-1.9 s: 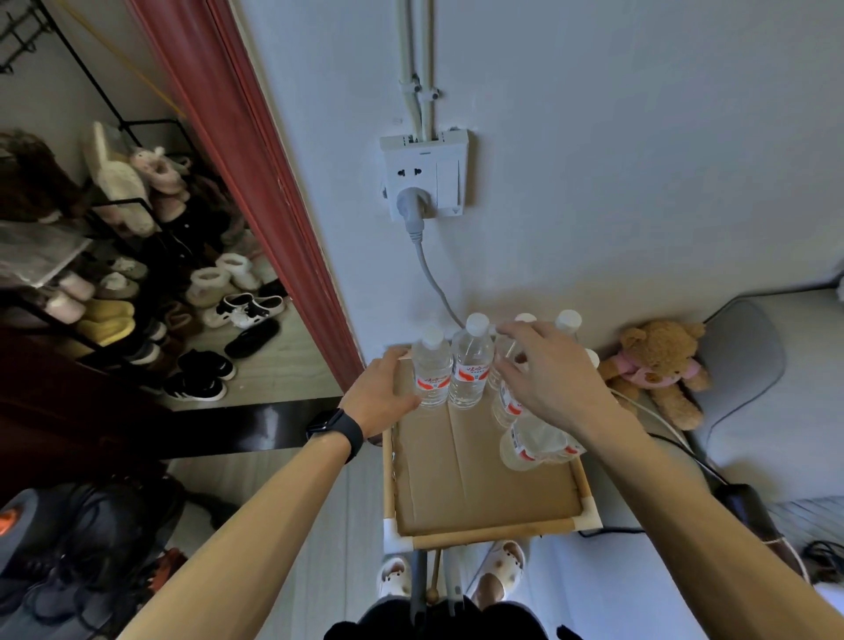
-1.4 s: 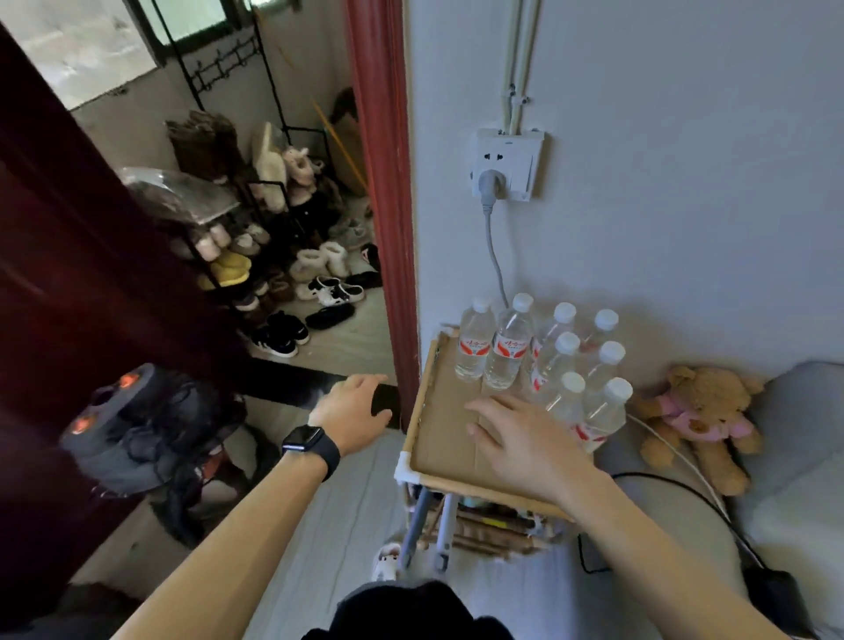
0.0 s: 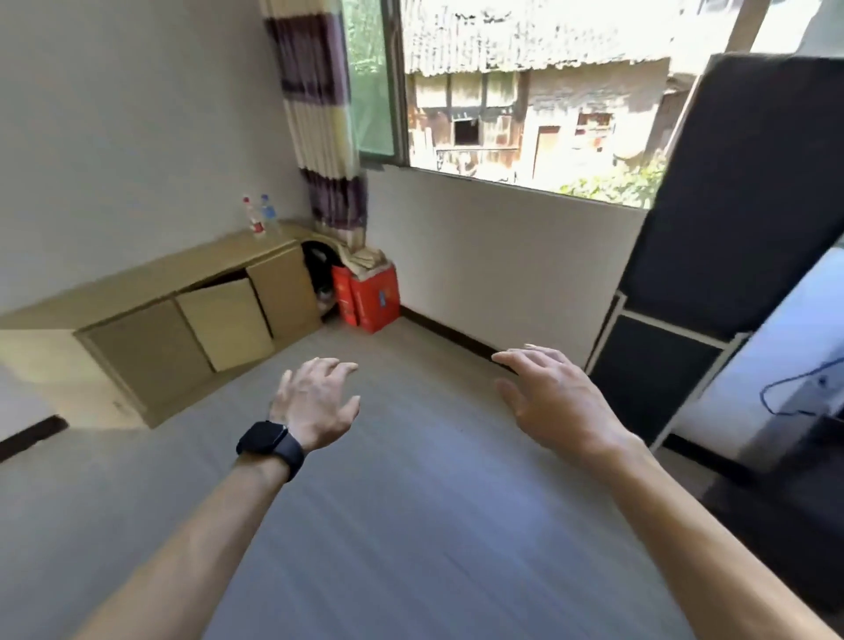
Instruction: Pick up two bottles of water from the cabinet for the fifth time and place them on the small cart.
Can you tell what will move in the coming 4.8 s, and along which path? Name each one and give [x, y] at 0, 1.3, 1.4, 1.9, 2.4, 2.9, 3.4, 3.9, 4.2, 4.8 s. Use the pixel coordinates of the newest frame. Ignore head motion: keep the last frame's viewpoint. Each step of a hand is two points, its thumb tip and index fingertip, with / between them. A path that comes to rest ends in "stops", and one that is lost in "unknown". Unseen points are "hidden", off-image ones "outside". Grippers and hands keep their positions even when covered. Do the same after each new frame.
red-capped water bottle: [255, 219] [255, 219] [255, 219] [255, 219] [255, 219] [255, 219] [255, 219] [244, 222] [223, 233] [214, 240]
white-capped water bottle: hidden [242, 199] [242, 199] [242, 199] [242, 199] [242, 199] [241, 195] [243, 203] [243, 205] [231, 223]
left hand: [359, 394]/[355, 362] [181, 218]/[180, 212] [185, 207]/[185, 201] [220, 189]/[219, 185] [227, 189]/[225, 187] [233, 197]/[231, 197] [240, 193]/[232, 194] [236, 198]/[232, 202] [216, 207]/[211, 212] [208, 215]/[206, 216]
right hand: [500, 378]/[495, 351] [236, 185]/[236, 181] [237, 174]/[237, 170] [258, 162]/[257, 159] [262, 162]/[260, 160] [259, 172]/[259, 171] [240, 187]/[235, 185] [238, 194]/[241, 194] [236, 196]/[240, 196] [223, 214]/[226, 214]

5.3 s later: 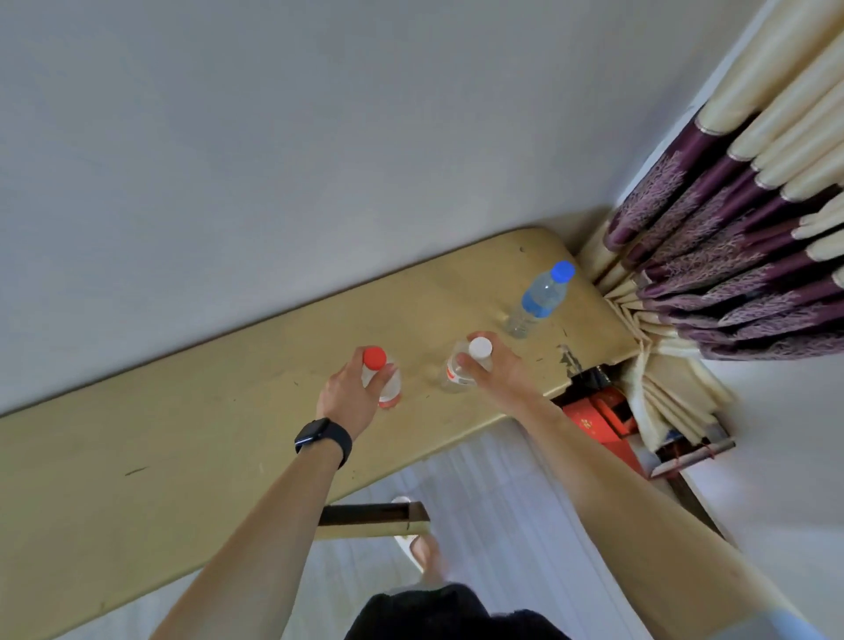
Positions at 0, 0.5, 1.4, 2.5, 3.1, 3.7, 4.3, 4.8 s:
red-capped water bottle: [382, 379] [529, 546] hidden hidden hidden hidden hidden hidden
white-capped water bottle: [464, 364] outside hidden hidden hidden hidden hidden hidden
left hand: [389, 363]/[378, 357] [584, 579]/[560, 549] unknown
right hand: [459, 356]/[468, 343] outside unknown

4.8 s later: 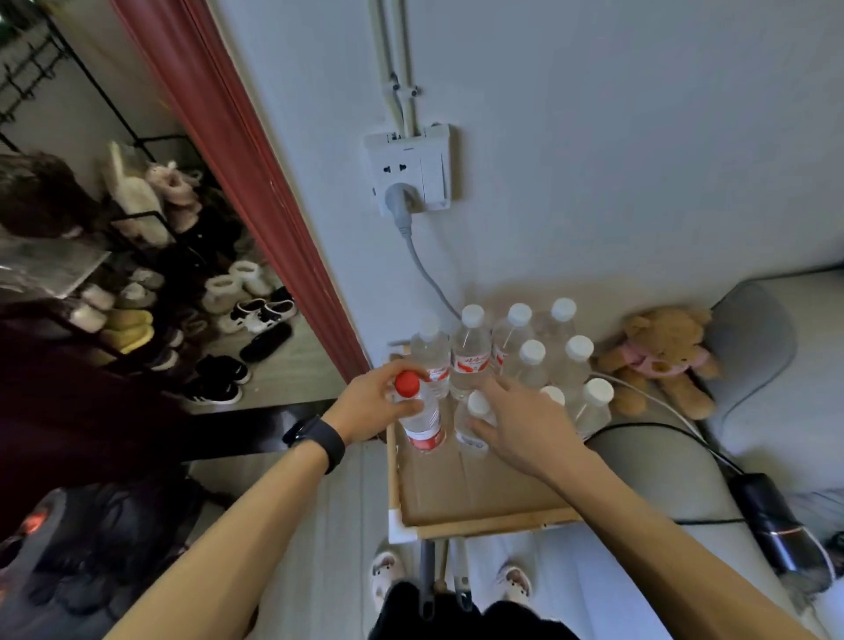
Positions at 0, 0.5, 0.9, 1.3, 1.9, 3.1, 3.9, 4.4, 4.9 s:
red-capped water bottle: [419, 413] [428, 404] [426, 405] [435, 413] [431, 406] [439, 400] stops
white-capped water bottle: [473, 422] [468, 419] [458, 423] [468, 419] [477, 409] [478, 397] stops
left hand: [422, 406]/[429, 375] [442, 389]/[430, 365] [432, 389]/[416, 374] [422, 405]/[438, 372] [443, 393]/[441, 361] [450, 388]/[451, 354] [446, 378]/[445, 351] [444, 380]/[445, 351] [449, 384]/[449, 351]
right hand: [466, 414]/[468, 376] [469, 402]/[477, 377] [451, 412]/[458, 384] [467, 396]/[479, 372] [488, 388]/[491, 378] [487, 373]/[494, 357] [481, 368]/[486, 355] [471, 367]/[484, 355] [489, 381]/[489, 350]

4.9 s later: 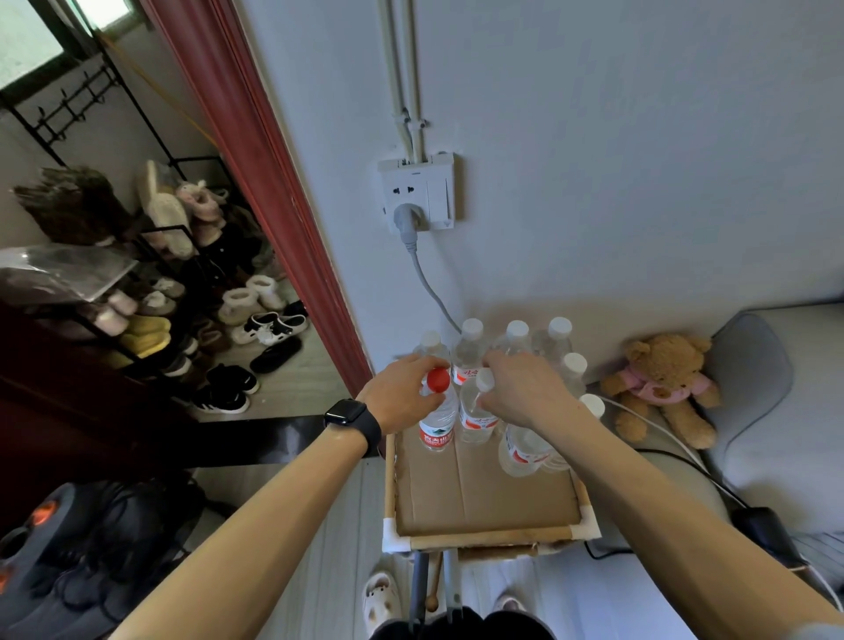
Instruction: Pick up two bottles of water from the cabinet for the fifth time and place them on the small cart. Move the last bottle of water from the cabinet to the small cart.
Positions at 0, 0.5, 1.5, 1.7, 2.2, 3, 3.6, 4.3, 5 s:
left hand: [446, 393]/[448, 362] [446, 390]/[444, 363] [440, 389]/[441, 356] [432, 383]/[436, 359] [384, 459]/[390, 440] outside unknown
right hand: [484, 391]/[486, 362] [480, 389]/[480, 365] [483, 394]/[483, 360] [503, 379]/[492, 356] [511, 483]/[494, 468] outside unknown

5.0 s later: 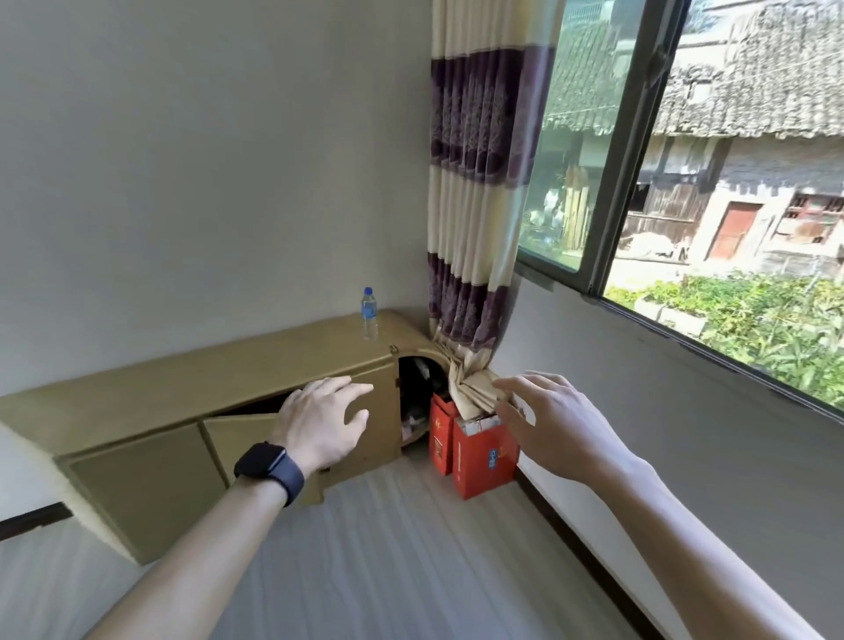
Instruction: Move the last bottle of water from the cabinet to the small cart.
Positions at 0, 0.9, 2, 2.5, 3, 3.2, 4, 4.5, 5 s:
blue-capped water bottle: [369, 314] [369, 314] [365, 310] [381, 332] [403, 351] [431, 353] outside hidden hidden
left hand: [366, 410]/[370, 385] [337, 319]/[335, 314] [327, 363]/[321, 357] [326, 372]/[322, 360] [370, 349]/[372, 353] [409, 344]/[412, 349] outside unknown
right hand: [501, 398]/[493, 379] [404, 288]/[399, 285] [355, 292]/[364, 293] [374, 307]/[381, 319] [398, 321]/[406, 326] [423, 326]/[431, 326] outside unknown

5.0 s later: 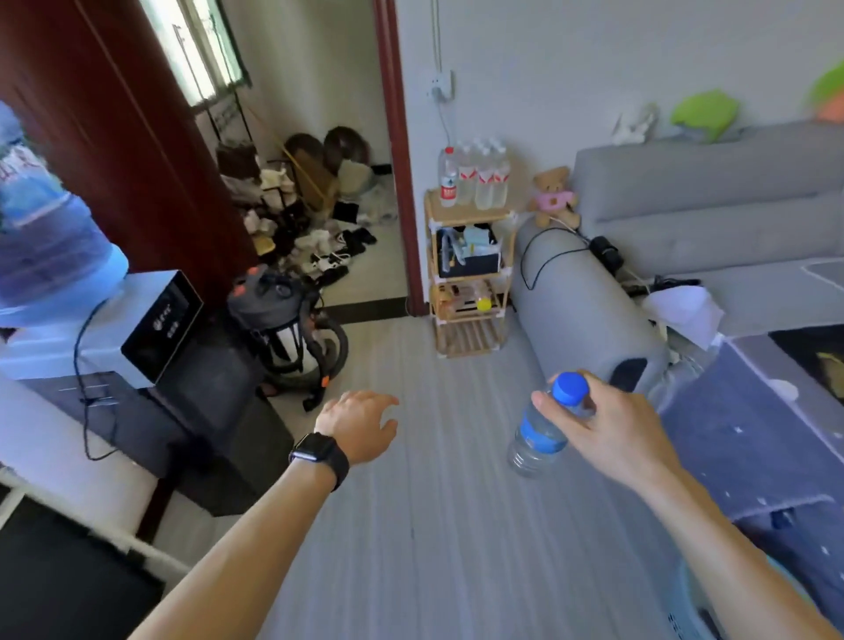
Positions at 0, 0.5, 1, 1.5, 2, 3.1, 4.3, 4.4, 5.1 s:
blue-capped water bottle: [545, 426] [531, 255] [511, 190] [492, 165] [475, 164] [466, 176] [474, 161] stops
left hand: [395, 418]/[397, 398] [435, 294]/[434, 283] [440, 227]/[441, 222] [438, 211]/[436, 209] [442, 209]/[439, 206] [473, 178]/[463, 174] [476, 160]/[470, 152] stops
right hand: [540, 395]/[561, 401] [531, 235]/[538, 242] [511, 175]/[516, 183] [494, 152]/[496, 160] [474, 157]/[479, 161] [493, 207]/[495, 210] [497, 218]/[495, 210] stops

